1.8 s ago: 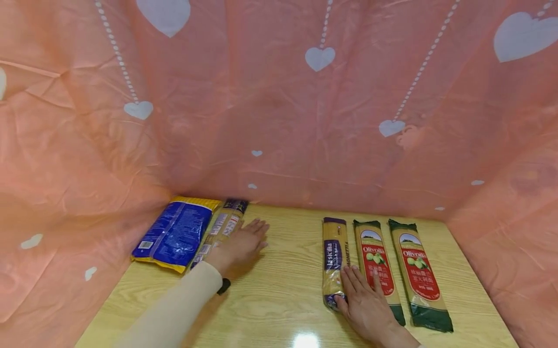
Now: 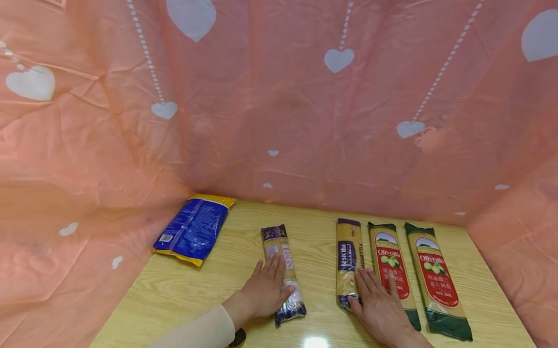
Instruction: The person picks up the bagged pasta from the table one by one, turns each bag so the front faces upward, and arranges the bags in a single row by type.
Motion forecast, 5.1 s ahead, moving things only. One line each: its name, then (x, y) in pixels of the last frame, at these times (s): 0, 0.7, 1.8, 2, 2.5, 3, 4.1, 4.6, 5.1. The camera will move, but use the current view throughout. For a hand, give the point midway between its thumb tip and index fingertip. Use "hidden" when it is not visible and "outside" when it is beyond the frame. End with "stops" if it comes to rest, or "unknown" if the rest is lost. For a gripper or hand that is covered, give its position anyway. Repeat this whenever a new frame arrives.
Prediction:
clear spaghetti pack with dark purple ends: (282, 274) (288, 290) (287, 295) (288, 286) (292, 274) (302, 261) (304, 252) (301, 253) (305, 255)
left hand: (286, 274) (283, 268) (286, 241) (287, 231) (290, 222) (297, 210) (297, 208) (290, 207) (295, 203)
right hand: (348, 286) (339, 301) (297, 336) (297, 331) (298, 322) (306, 307) (312, 297) (305, 293) (307, 295)

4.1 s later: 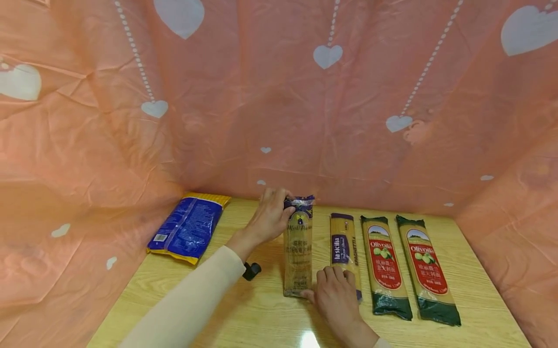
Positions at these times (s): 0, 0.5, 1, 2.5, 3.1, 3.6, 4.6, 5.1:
clear spaghetti pack with dark purple ends: (298, 246) (296, 247) (300, 250) (311, 254) stops
blue and yellow orecchiette bag: (189, 227) (189, 227) (189, 227) (189, 227) (189, 227) (189, 227) (193, 227) (201, 229)
left hand: (291, 204) (284, 202) (289, 199) (308, 247) (307, 250) (249, 215) (181, 221) (186, 223)
right hand: (307, 290) (300, 286) (303, 288) (310, 266) (309, 267) unknown

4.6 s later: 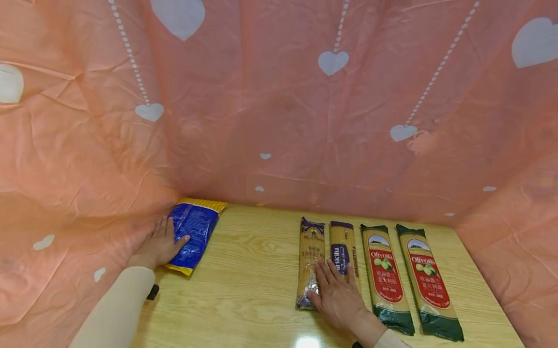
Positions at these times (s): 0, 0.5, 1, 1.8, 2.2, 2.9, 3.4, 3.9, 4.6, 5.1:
blue and yellow orecchiette bag: (188, 235) (196, 236) (225, 248) (249, 271) (255, 286) (253, 290) (253, 292) (252, 291) (252, 291) (259, 272)
left hand: (175, 228) (180, 230) (212, 248) (236, 268) (241, 286) (252, 259) (273, 243) (273, 242) (267, 238) (256, 215)
right hand: (308, 279) (307, 279) (307, 278) (307, 278) (309, 279) (305, 311) (284, 332) (283, 334) (280, 335) (288, 309)

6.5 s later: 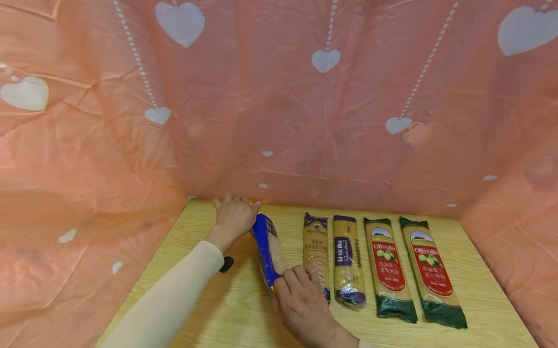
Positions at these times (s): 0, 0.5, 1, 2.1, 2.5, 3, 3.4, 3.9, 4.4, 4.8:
blue and yellow orecchiette bag: (269, 252) (263, 262) (267, 266) (266, 268) (262, 268) (261, 269) (261, 268) (260, 268) (265, 262) (270, 256)
left hand: (250, 205) (244, 217) (257, 215) (263, 218) (255, 217) (252, 218) (254, 218) (251, 220) (246, 213) (252, 213)
right hand: (276, 289) (255, 303) (245, 316) (283, 292) (281, 290) (281, 291) (280, 290) (282, 288) (292, 280) (298, 275)

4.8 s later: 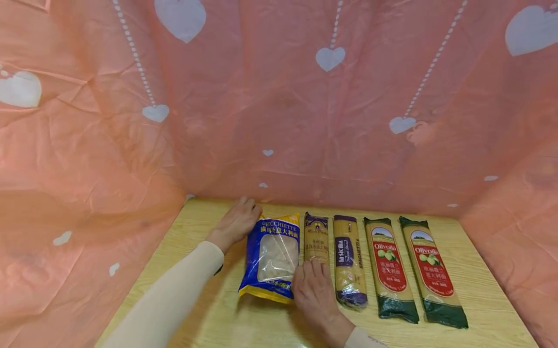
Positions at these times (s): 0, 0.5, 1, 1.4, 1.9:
blue and yellow orecchiette bag: (272, 257) (279, 247) (280, 246) (275, 253) (273, 253)
left hand: (252, 213) (261, 204) (261, 204) (256, 212) (272, 255)
right hand: (300, 277) (302, 268) (301, 264) (285, 269) (277, 267)

